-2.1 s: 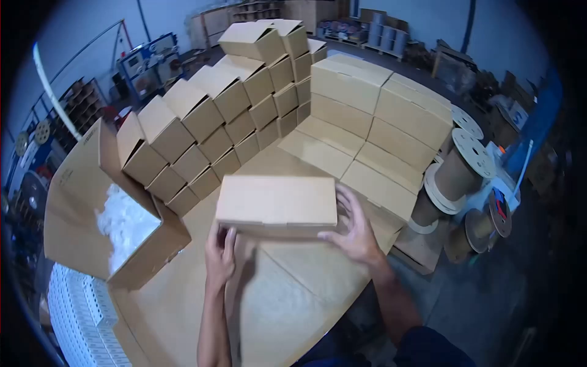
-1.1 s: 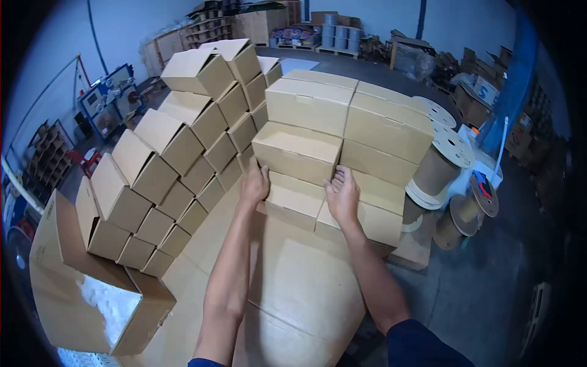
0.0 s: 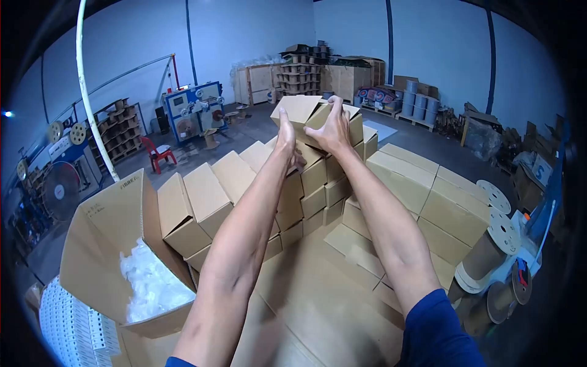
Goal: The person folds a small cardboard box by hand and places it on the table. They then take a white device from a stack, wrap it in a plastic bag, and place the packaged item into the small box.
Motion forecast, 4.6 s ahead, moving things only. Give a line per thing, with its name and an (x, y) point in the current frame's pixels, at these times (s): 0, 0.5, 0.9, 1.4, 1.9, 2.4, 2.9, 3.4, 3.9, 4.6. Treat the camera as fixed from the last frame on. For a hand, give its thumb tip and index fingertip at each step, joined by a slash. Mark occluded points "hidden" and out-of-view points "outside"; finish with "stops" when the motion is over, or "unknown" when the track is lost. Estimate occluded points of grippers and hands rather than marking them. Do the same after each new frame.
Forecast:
small cardboard box with loose lid: (304, 119) (299, 135) (259, 324) outside (202, 346) (195, 336) (192, 332) stops
left hand: (281, 104)/(294, 118) (299, 171)/(282, 133) (209, 358)/(221, 346) outside outside/(161, 356) (159, 353)/(155, 347) (160, 346)/(157, 348) outside (110, 362)/(96, 350) outside/(103, 362)
right hand: (307, 129)/(330, 99) (325, 198)/(351, 137) outside/(315, 349) outside (210, 353)/(212, 338) (206, 329)/(207, 312) (216, 319)/(202, 314) (168, 354)/(153, 347) (115, 350)/(99, 336) (104, 356)/(97, 348)

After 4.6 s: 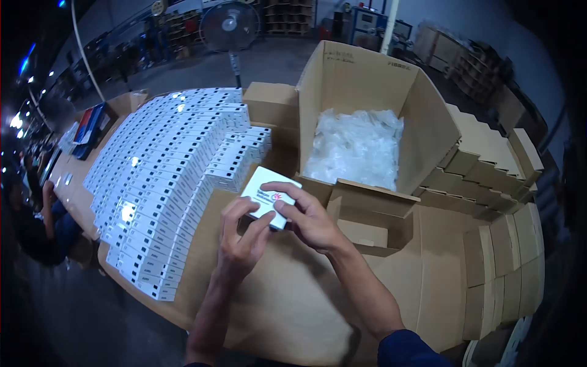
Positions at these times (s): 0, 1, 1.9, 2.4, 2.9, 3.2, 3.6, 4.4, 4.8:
white square device: (271, 195) (424, 164) (381, 273) (371, 311) (365, 320) (378, 318) (402, 306) (366, 321) (342, 313)
clear plastic bag: hidden hidden (355, 280) (337, 319) (341, 332) (347, 315) (340, 327) (337, 324) (335, 324)
left hand: (263, 227)/(271, 213) (337, 128)/(331, 126) (340, 264)/(340, 270) (324, 317)/(311, 306) (350, 311)/(344, 307) (338, 323)/(321, 290) (338, 336)/(336, 321) (337, 334)/(336, 317) (320, 318)/(330, 310)
right hand: (275, 205)/(263, 189) (409, 179)/(412, 161) (379, 282)/(364, 284) (359, 321)/(354, 323) (355, 333)/(357, 331) (363, 327)/(362, 328) (401, 320)/(416, 302) (377, 319)/(389, 308) (363, 302)/(364, 294)

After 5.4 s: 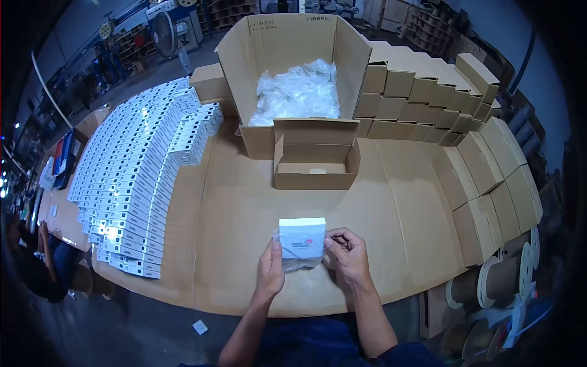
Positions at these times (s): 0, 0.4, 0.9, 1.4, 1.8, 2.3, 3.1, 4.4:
white square device: (302, 239) (301, 239) (309, 234) (307, 241) (304, 245) (302, 238) (349, 151) (347, 159)
clear plastic bag: (301, 248) (299, 240) (305, 230) (304, 237) (301, 243) (299, 239) (348, 152) (347, 159)
left hand: (275, 243)/(285, 232) (269, 237)/(282, 219) (301, 235)/(297, 217) (289, 230)/(300, 229) (274, 227)/(282, 219) (293, 249)/(294, 234) (283, 201)/(279, 170) (183, 170)/(176, 146)
right hand: (324, 241)/(325, 236) (324, 242)/(327, 231) (321, 239)/(326, 229) (330, 232)/(328, 219) (314, 253)/(310, 236) (315, 247)/(311, 231) (352, 158)/(357, 154) (201, 155)/(191, 139)

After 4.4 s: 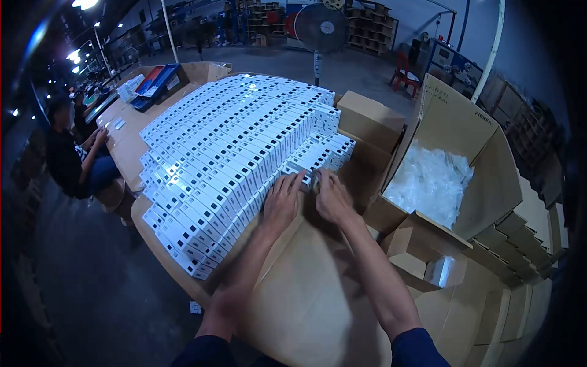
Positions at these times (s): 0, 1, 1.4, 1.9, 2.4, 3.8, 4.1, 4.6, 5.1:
white square device: (300, 174) (482, 187) (490, 190) (482, 179) (484, 231) (420, 328) (417, 329) (414, 329) (420, 329)
clear plastic bag: hidden hidden (444, 165) (465, 160) (451, 247) (399, 347) (394, 350) (395, 343) (402, 323)
left hand: (294, 196)/(302, 171) (437, 177)/(442, 169) (439, 165)/(437, 163) (458, 143)/(453, 141) (448, 218)/(440, 221) (402, 339)/(416, 331) (402, 336)/(410, 326) (405, 331)/(400, 330) (400, 326)/(394, 292)
right hand: (322, 193)/(320, 170) (475, 196)/(469, 188) (482, 198)/(480, 185) (468, 171)/(470, 168) (480, 241)/(465, 252) (411, 338)/(406, 339) (411, 339)/(405, 340) (400, 341)/(400, 339) (404, 336)/(402, 334)

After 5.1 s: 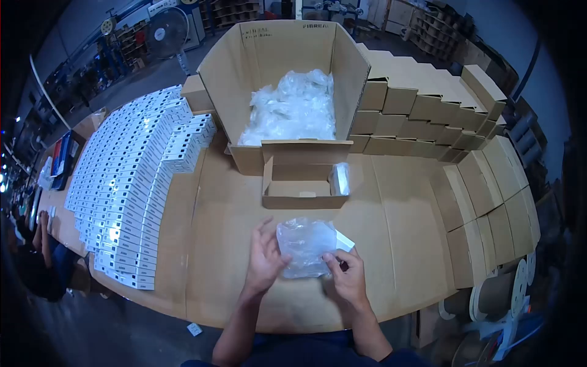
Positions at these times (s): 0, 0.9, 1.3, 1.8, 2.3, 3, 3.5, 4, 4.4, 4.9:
white square device: (338, 245) (301, 227) (309, 239) (297, 238) (296, 232) (297, 251) (297, 248) (295, 251) (295, 252) (316, 215)
clear plastic bag: (305, 247) (296, 260) (299, 264) (296, 262) (295, 248) (295, 248) (293, 248) (292, 251) (293, 254) (312, 216)
left hand: (292, 251)/(274, 221) (301, 267)/(288, 244) (305, 269)/(293, 245) (275, 249)/(288, 244) (273, 246)/(284, 240) (284, 250)/(288, 231) (274, 241)/(283, 239) (264, 240)/(267, 227) (282, 261)/(289, 247) (268, 239)/(260, 207)
right hand: (323, 258)/(323, 258) (311, 234)/(328, 223) (318, 233)/(325, 222) (309, 224)/(312, 214) (315, 234)/(318, 228) (319, 234)/(319, 233) (310, 263)/(304, 253) (300, 260)/(299, 244) (300, 261)/(297, 243) (328, 226)/(332, 220)

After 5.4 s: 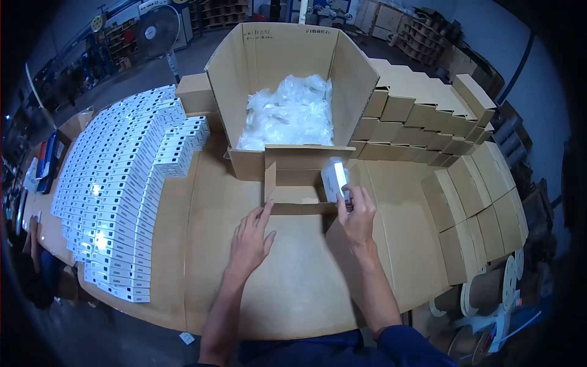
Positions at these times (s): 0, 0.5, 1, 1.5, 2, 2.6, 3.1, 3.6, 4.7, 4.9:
white square device: hidden hidden hidden (168, 168) (177, 174) (331, 99) (338, 98) (339, 145) (333, 226) (337, 220)
clear plastic bag: hidden hidden hidden hidden hidden hidden (299, 97) (305, 167) (298, 227) (306, 224)
left hand: (274, 234)/(269, 202) (271, 234)/(268, 202) (194, 207)/(181, 184) (167, 185)/(159, 161) (179, 197)/(176, 183) (289, 85)/(280, 77) (295, 88)/(295, 85) (288, 172)/(272, 185) (270, 221)/(266, 209) (299, 230)/(277, 211)
right hand: (342, 197)/(345, 189) (338, 196)/(341, 198) (264, 213)/(256, 199) (193, 174)/(181, 155) (185, 172)/(183, 159) (326, 104)/(319, 95) (316, 105)/(323, 99) (328, 158)/(328, 164) (314, 247)/(320, 241) (320, 240)/(326, 236)

